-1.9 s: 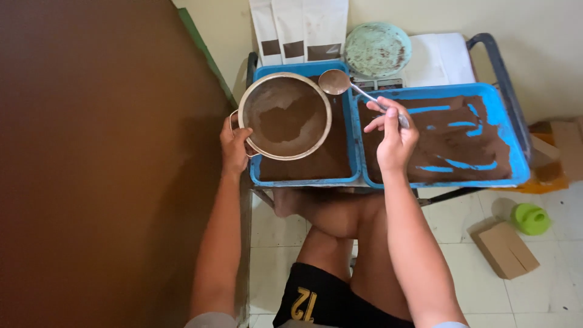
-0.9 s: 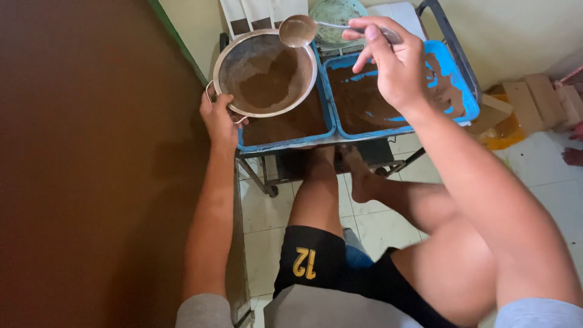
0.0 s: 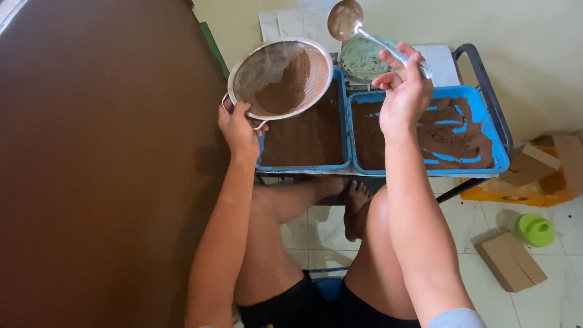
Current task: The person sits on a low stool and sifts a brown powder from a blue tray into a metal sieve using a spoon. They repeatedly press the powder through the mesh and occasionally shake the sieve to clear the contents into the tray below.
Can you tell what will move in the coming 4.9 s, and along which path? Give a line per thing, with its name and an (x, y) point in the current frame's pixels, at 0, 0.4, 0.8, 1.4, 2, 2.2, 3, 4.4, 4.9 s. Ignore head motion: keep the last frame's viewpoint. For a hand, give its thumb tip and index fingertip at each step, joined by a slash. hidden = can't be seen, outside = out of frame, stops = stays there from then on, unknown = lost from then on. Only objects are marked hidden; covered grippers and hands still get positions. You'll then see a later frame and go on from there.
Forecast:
round metal sieve: (280, 78) (276, 76) (285, 82) (285, 82) (285, 84) (286, 84) (288, 78) (298, 87) (300, 86)
long metal spoon: (376, 42) (374, 53) (368, 65) (342, 66) (328, 75) (323, 70) (332, 67) (310, 57) (324, 48)
left hand: (244, 106)/(238, 96) (244, 97)/(229, 91) (253, 97)/(242, 88) (255, 98)/(244, 89) (255, 100)/(245, 92) (255, 100)/(247, 92) (258, 96)/(248, 88) (266, 99)/(260, 92) (266, 100)/(260, 93)
right hand: (419, 55)/(400, 46) (426, 55)/(404, 52) (414, 62)/(393, 62) (375, 65)/(359, 65) (333, 79)/(331, 80) (334, 74)/(330, 77) (350, 68)/(346, 70) (313, 62)/(313, 60) (336, 48)/(332, 44)

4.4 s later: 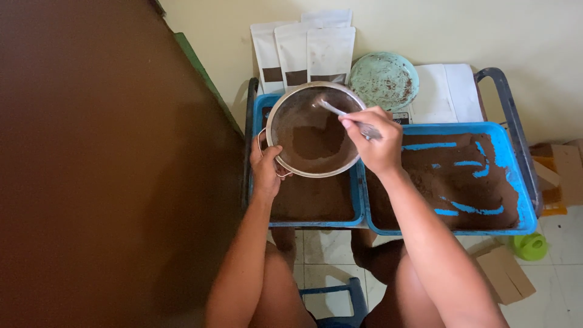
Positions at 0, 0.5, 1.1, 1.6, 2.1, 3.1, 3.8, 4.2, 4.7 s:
long metal spoon: (342, 114) (365, 115) (358, 119) (362, 113) (364, 114) (353, 124) (351, 108) (344, 114) (355, 112)
right hand: (345, 120)/(345, 119) (381, 116)/(377, 112) (367, 123)/(364, 120) (370, 122)/(364, 115) (376, 122)/(369, 118) (362, 129)/(358, 126) (371, 123)/(362, 118) (359, 132)/(352, 127) (371, 137)/(364, 130)

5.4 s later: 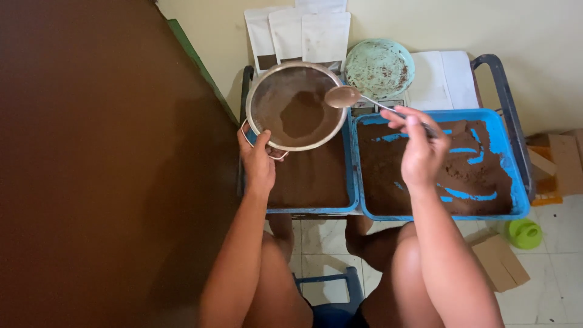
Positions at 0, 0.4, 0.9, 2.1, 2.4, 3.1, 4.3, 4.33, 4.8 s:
round metal sieve: (297, 106) (288, 98) (307, 114) (318, 124) (316, 120) (312, 119) (309, 114) (309, 113) (313, 117)
long metal spoon: (375, 104) (344, 115) (346, 98) (327, 111) (352, 104) (346, 103) (330, 123) (332, 116) (323, 123)
left hand: (265, 131)/(251, 121) (269, 131)/(247, 123) (275, 137)/(260, 124) (279, 142)/(270, 127) (277, 140)/(267, 126) stops
right hand: (410, 118)/(395, 110) (366, 125)/(359, 120) (373, 106)/(364, 102) (335, 123)/(333, 120) (369, 123)/(363, 117) (360, 124)/(354, 118) (344, 131)/(337, 128) (349, 128)/(341, 124) (335, 134)/(327, 135)

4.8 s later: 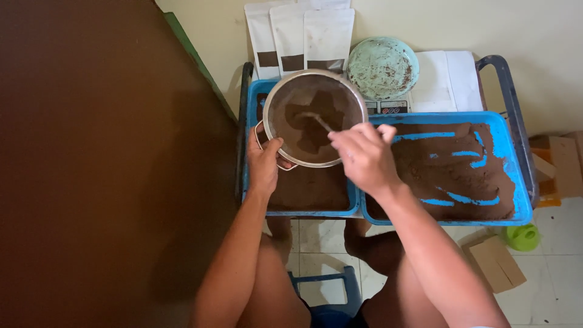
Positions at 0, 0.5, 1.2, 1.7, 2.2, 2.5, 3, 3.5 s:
round metal sieve: (315, 118) (321, 122) (317, 116) (314, 114) (317, 115) (316, 117) (315, 133) (310, 128)
long metal spoon: (326, 127) (331, 123) (349, 115) (341, 139) (356, 111) (365, 116) (408, 148) (383, 119)
left hand: (277, 140)/(264, 124) (281, 140)/(270, 124) (276, 139)/(265, 126) (275, 139)/(263, 125) (279, 139)/(266, 124) (278, 140)/(265, 125) (275, 152)/(263, 135) (273, 151)/(258, 136)
right hand: (339, 137)/(331, 139) (340, 133)/(335, 134) (361, 133)/(356, 128) (357, 145)/(351, 145) (366, 122)/(358, 120) (380, 132)/(373, 127) (436, 164)/(422, 157) (407, 129)/(400, 127)

